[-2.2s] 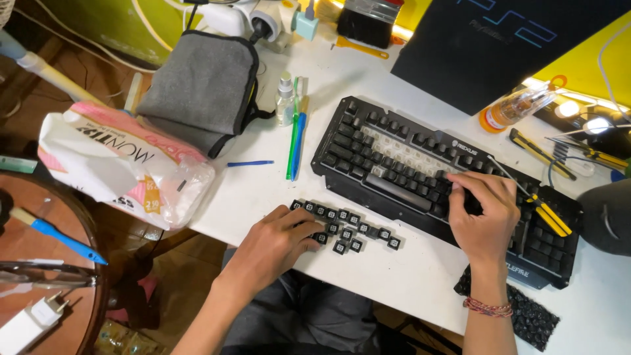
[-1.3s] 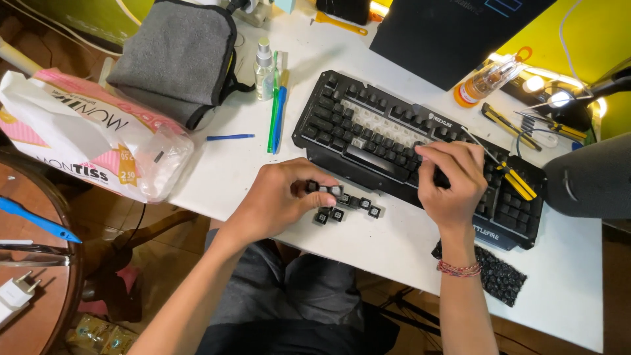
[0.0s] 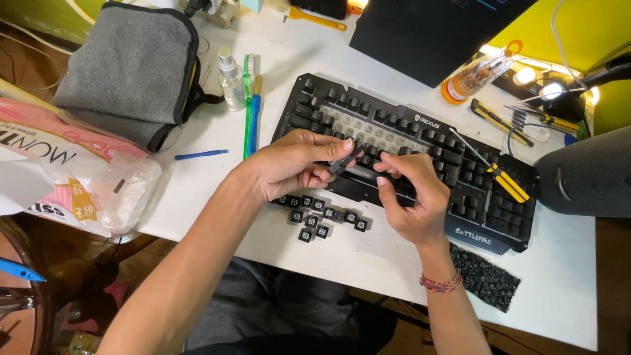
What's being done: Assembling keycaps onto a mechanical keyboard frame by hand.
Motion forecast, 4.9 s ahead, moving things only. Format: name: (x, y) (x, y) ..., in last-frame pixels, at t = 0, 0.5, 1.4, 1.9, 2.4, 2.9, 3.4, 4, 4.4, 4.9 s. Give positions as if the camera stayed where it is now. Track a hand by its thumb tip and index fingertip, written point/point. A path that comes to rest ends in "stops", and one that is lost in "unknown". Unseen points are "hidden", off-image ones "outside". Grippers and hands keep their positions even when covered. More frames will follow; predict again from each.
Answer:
black keycap: (346, 159) (351, 159) (351, 150) (349, 153) (350, 150) (336, 130) hidden hidden hidden hidden
left hand: (351, 145)/(356, 155) (371, 141)/(363, 161) (374, 140)/(355, 152) (377, 145)/(359, 150) (360, 137)/(357, 148) (334, 135)/(349, 124) (343, 123)/(349, 120) (351, 123)/(344, 127) (349, 123)/(345, 126) (349, 121)/(339, 123)
right hand: (380, 173)/(382, 154) (383, 172)/(386, 150) (364, 151)/(376, 130) (362, 151)/(373, 146) (362, 153)/(367, 147) (370, 147)/(372, 136) (369, 144)/(371, 132) (368, 145)/(368, 134) stops

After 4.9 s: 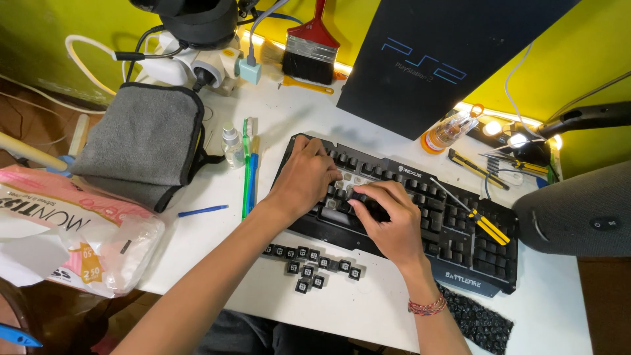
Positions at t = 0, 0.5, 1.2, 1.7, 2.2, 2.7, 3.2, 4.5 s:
left hand: (339, 173)/(330, 174) (340, 174)/(328, 175) (335, 176)/(333, 178) (326, 174)/(327, 183) (332, 173)/(329, 179) (336, 176)/(334, 175) (337, 181)/(334, 180) (327, 177)/(331, 179)

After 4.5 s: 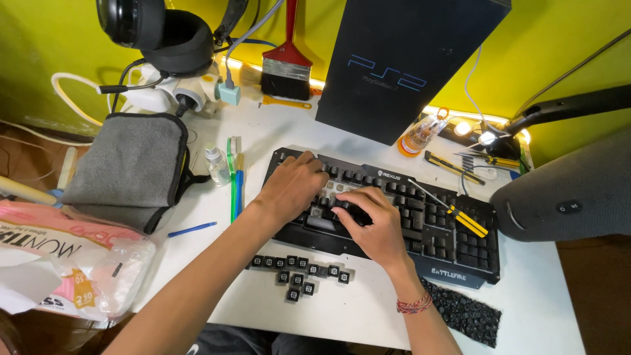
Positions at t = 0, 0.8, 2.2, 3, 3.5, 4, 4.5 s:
left hand: (311, 186)/(314, 187) (311, 188)/(310, 187) (311, 190)/(315, 183) (313, 184)/(311, 188) (306, 180)/(310, 183) (230, 204)/(243, 199) (209, 208)/(226, 207)
right hand: (337, 205)/(336, 195) (338, 210)/(339, 197) (341, 210)/(340, 199) (339, 207)/(340, 195) (338, 208)/(339, 196) (333, 207)/(332, 194) (326, 192)/(323, 195)

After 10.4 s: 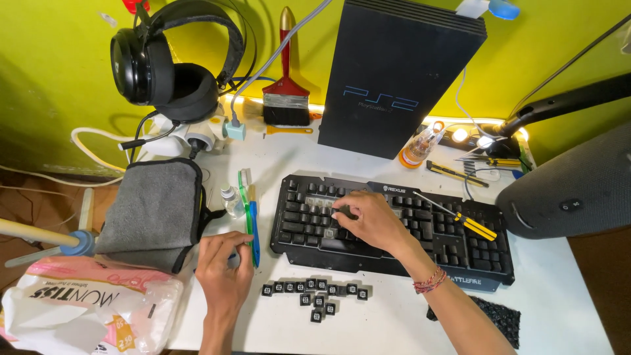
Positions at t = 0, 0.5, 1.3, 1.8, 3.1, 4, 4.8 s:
right hand: (335, 216)/(334, 209) (335, 215)/(334, 211) (334, 214)/(334, 215) (334, 217)/(334, 208) (364, 223)/(351, 212) (353, 214)/(338, 209) (350, 217)/(345, 205)

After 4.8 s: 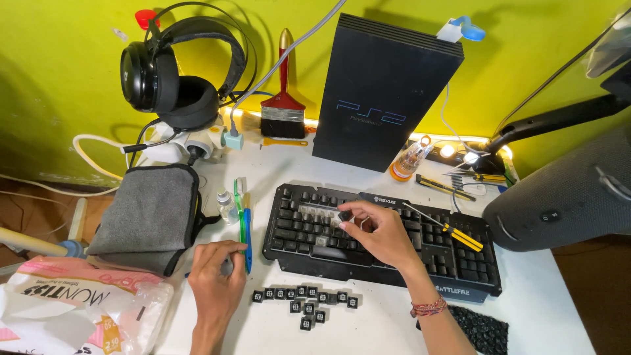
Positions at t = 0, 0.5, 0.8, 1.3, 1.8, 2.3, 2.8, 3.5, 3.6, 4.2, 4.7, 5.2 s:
black keycap: (345, 215) (347, 216) (350, 215) (355, 215) (355, 216) (369, 212) (358, 217) (339, 221) (340, 220) (352, 216) (342, 220) hidden
right hand: (342, 224)/(337, 212) (344, 224)/(338, 209) (350, 224)/(344, 207) (351, 223)/(353, 213) (353, 222)/(352, 213) (376, 213)/(365, 205) (356, 224)/(359, 217) (339, 227)/(335, 219) (339, 226)/(335, 218) (359, 217)/(351, 211) (344, 225)/(340, 219) (340, 226)/(337, 222)

